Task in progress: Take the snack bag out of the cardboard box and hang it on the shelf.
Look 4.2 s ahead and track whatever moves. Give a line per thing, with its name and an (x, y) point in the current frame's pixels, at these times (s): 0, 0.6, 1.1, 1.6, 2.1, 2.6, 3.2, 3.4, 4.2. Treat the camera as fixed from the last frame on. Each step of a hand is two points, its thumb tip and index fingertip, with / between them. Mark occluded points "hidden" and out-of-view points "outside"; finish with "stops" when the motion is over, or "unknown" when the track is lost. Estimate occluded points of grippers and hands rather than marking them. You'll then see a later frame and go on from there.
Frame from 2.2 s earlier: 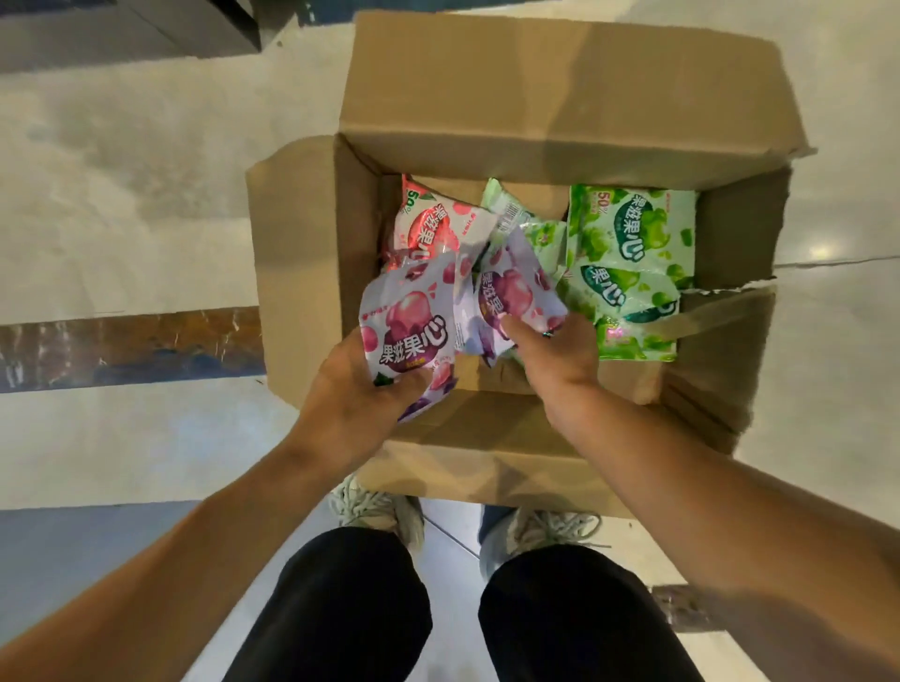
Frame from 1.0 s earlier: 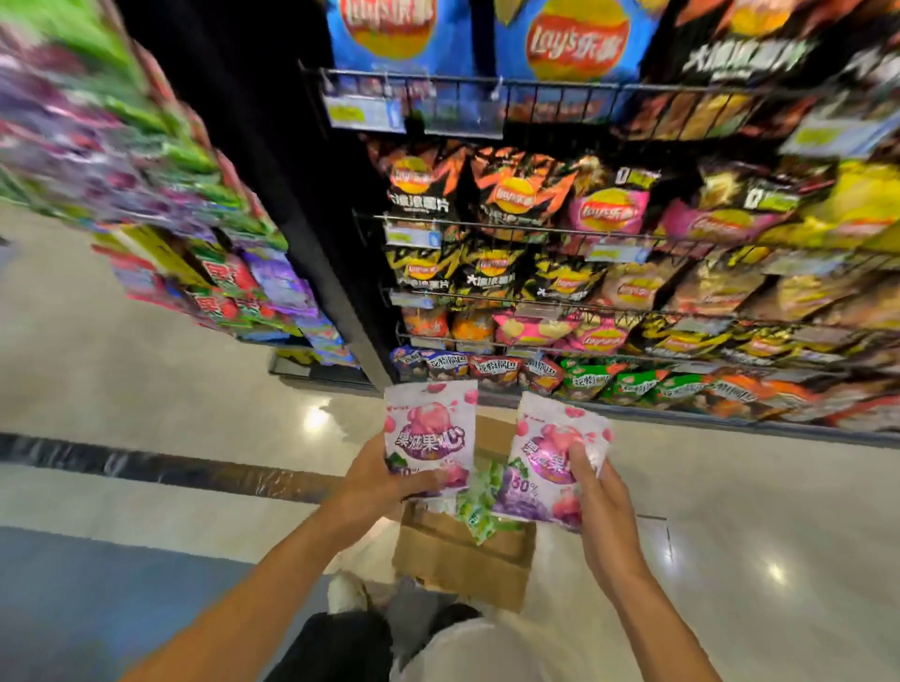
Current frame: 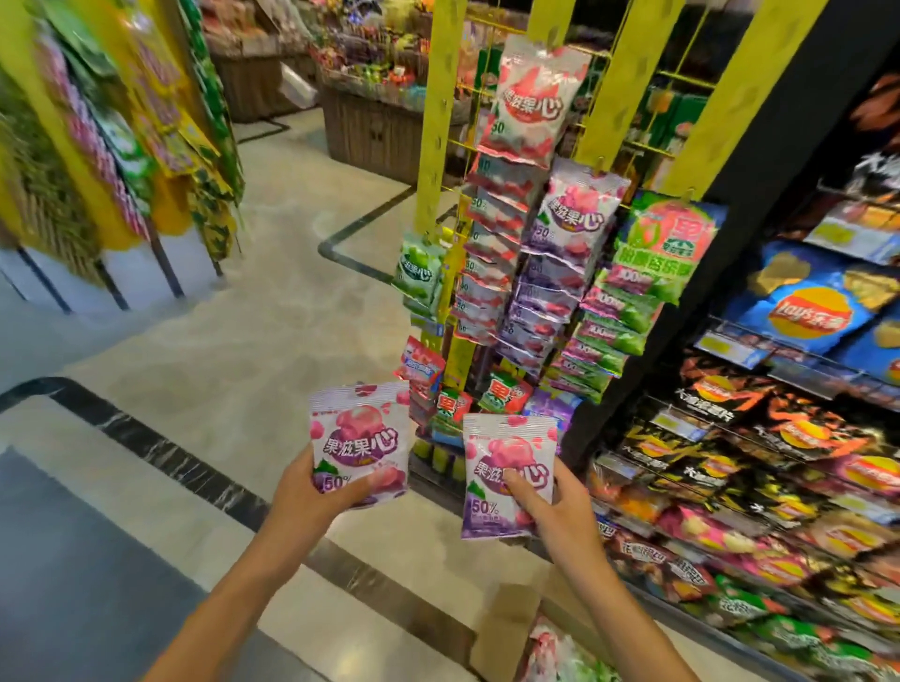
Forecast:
purple grape candy bag: (508, 475) (557, 311) (614, 222) (627, 181) (606, 209) (579, 234) stops
purple grape candy bag: (360, 443) (466, 242) (504, 126) (508, 97) (521, 117) (598, 134) (639, 129) (640, 112) (614, 131)
left hand: (386, 480)/(366, 439) (482, 272)/(476, 240) (505, 156)/(506, 114) (499, 130)/(507, 87) (521, 139)/(521, 99) (597, 144)/(610, 107) (632, 24)/outside (631, 34)/(638, 16) (600, 74)/(631, 23)
right hand: (509, 477)/(511, 462) (571, 277)/(580, 259) (605, 163)/(668, 140) (608, 128)/(680, 83) (589, 163)/(664, 121) (597, 123)/(616, 141) (662, 114)/(683, 99) (665, 101)/(683, 83) (638, 121)/(658, 102)

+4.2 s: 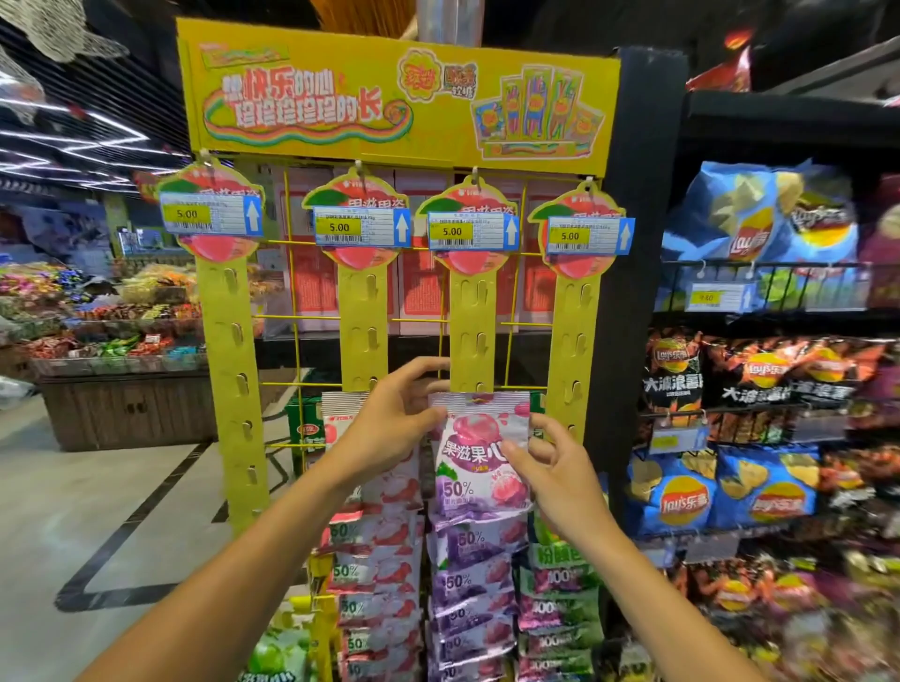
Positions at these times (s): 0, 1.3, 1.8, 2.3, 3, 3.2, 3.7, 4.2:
purple grape candy bag: (481, 454) (485, 439) (482, 431) (478, 446) (469, 452) stops
left hand: (444, 411)/(454, 365) (472, 385)/(468, 374) (469, 383)/(457, 373) (458, 400)/(450, 369) (469, 531)/(479, 487) outside/(594, 648) outside outside
right hand: (503, 443)/(510, 420) (519, 433)/(507, 400) (513, 416)/(506, 383) (501, 436)/(500, 399) (589, 572)/(575, 529) outside/(656, 674) outside outside

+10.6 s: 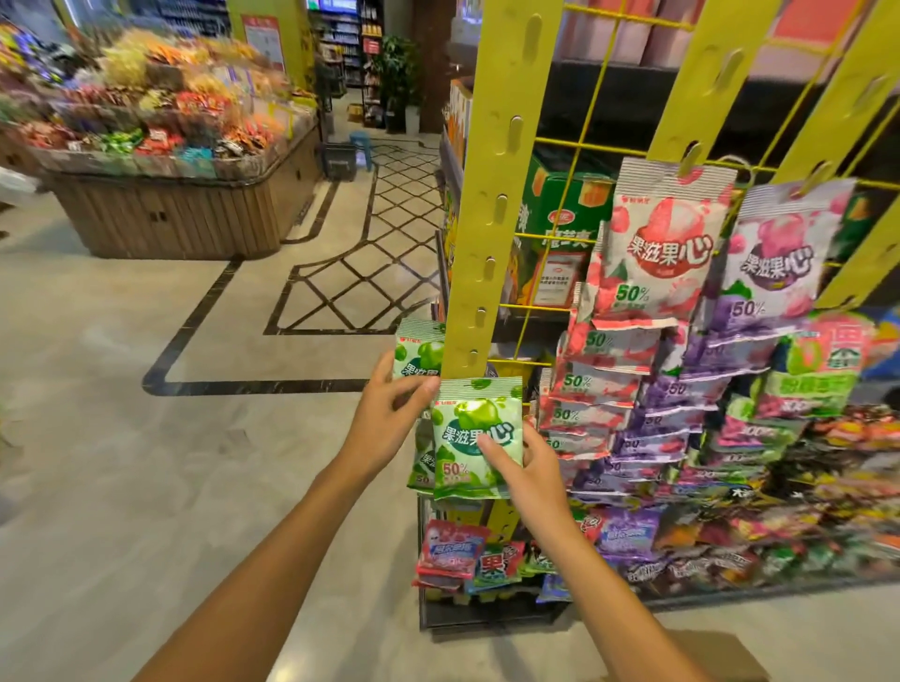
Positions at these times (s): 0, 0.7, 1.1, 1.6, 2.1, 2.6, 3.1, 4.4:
green apple candy bag: (419, 359) (415, 375) (367, 374) (463, 416) (487, 422) (472, 410) (469, 424) hidden
green apple candy bag: (477, 437) (465, 451) (478, 454) (478, 454) (478, 454) (478, 454) (478, 454) hidden
left hand: (435, 379)/(449, 371) (439, 405)/(437, 386) (368, 405)/(384, 383) (448, 442)/(461, 428) (449, 342)/(450, 329) (448, 362)/(448, 360) (438, 385)/(442, 362) outside
right hand: (480, 438)/(485, 421) (468, 451)/(474, 432) (494, 467)/(521, 417) (469, 417)/(484, 424) (495, 418)/(497, 403) (484, 403)/(491, 379) (479, 453)/(504, 413) outside

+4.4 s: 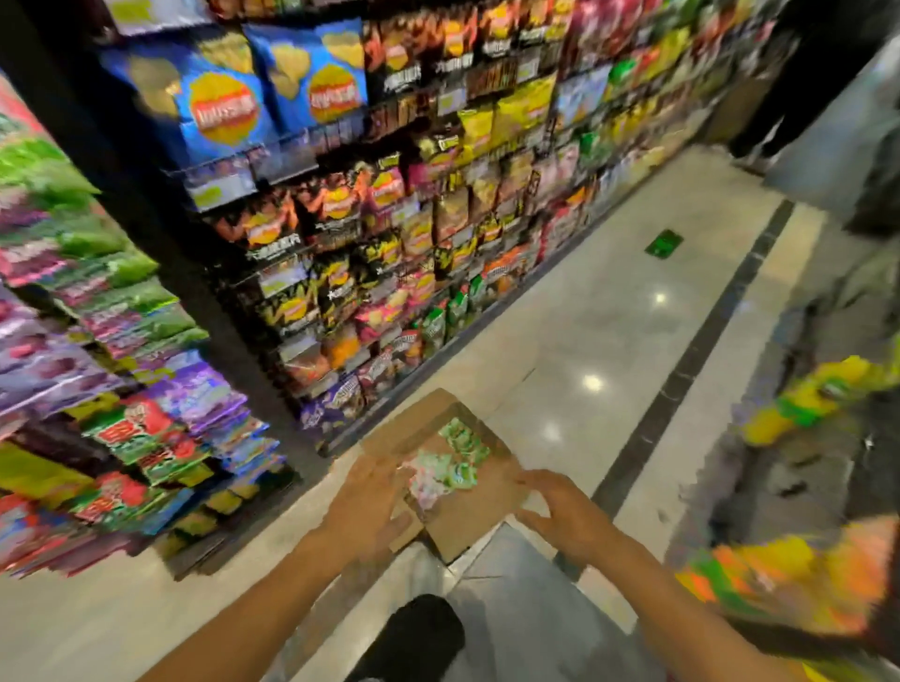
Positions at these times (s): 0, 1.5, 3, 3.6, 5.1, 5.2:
green apple candy bag: hidden (455, 431) (439, 492) (439, 483) (343, 485) (317, 518)
green apple candy bag: hidden (469, 448) (471, 453) (470, 444) (437, 377) (424, 396)
left hand: (407, 531)/(402, 498) (458, 484)/(450, 480) (439, 474)/(432, 473) (444, 462)/(436, 462) (387, 459)/(350, 463) (361, 496)/(327, 498)
right hand: (511, 511)/(517, 491) (465, 442)/(465, 432) (469, 457)/(477, 441) (467, 448)/(472, 445) (435, 372)/(423, 375) (421, 388)/(406, 395)

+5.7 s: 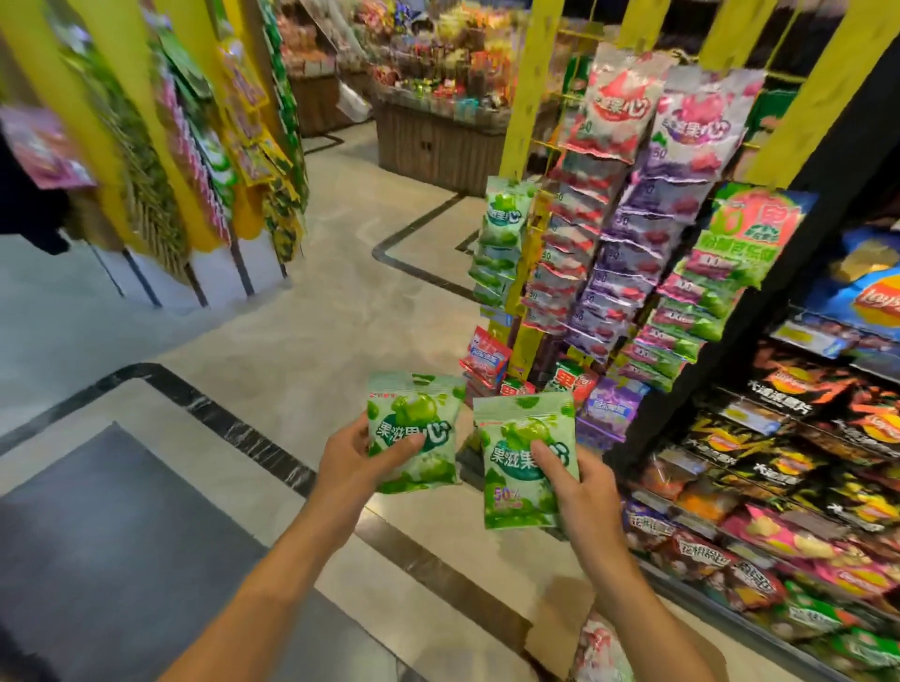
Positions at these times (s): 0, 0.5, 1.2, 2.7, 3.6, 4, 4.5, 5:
green apple candy bag: (415, 432) (372, 329) (422, 191) (491, 122) (476, 118) (460, 79) (494, 122) (505, 138)
green apple candy bag: (527, 458) (399, 295) (440, 120) (450, 63) (432, 64) stops
left hand: (421, 443)/(411, 419) (375, 336)/(372, 324) (424, 194)/(424, 188) (496, 129)/(505, 139) (481, 131)/(491, 121) (462, 87)/(469, 64) (475, 81)/(478, 46) (507, 90)/(518, 90)
right hand: (535, 449)/(530, 451) (464, 350)/(458, 354) (488, 211)/(485, 218) (514, 155)/(516, 155) (482, 192)/(519, 163) (481, 101)/(507, 69) (495, 121)/(504, 115) (507, 132)/(514, 129)

